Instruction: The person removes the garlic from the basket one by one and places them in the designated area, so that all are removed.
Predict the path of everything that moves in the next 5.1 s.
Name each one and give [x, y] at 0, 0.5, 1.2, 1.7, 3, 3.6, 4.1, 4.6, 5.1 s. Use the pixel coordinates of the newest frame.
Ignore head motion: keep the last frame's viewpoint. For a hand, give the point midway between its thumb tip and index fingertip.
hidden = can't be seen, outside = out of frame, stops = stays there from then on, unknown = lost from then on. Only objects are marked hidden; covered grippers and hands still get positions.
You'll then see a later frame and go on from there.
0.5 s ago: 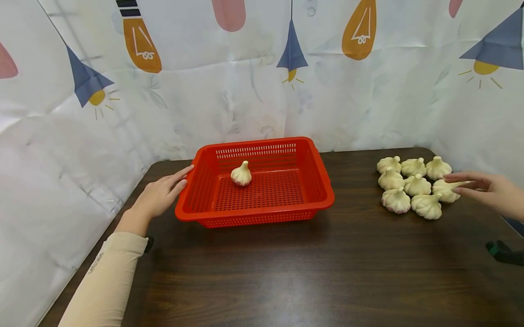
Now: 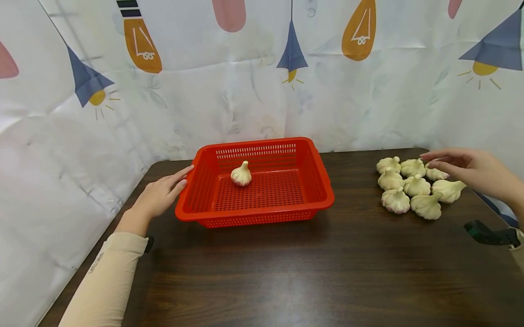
white garlic bulb: [241, 175] [241, 175] [241, 175] [241, 175] [241, 175] [244, 182] [245, 185] [251, 173] [259, 160]
right hand: [424, 161] [368, 142] [296, 136] [256, 141] [231, 171] [234, 181] [235, 184] [240, 175] [248, 161]

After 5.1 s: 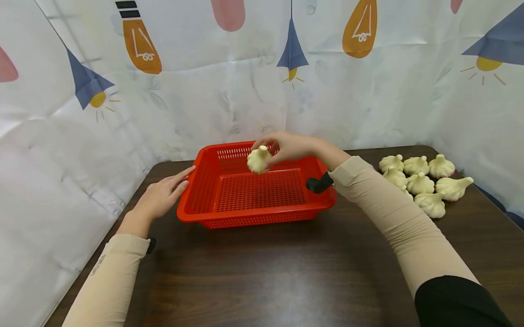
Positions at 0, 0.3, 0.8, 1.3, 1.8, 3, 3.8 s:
white garlic bulb: [260, 160] [270, 155] [301, 157] [338, 162] [393, 168] [473, 205] [464, 210]
right hand: [249, 161] [260, 156] [293, 158] [332, 162] [390, 169] [473, 203] [465, 207]

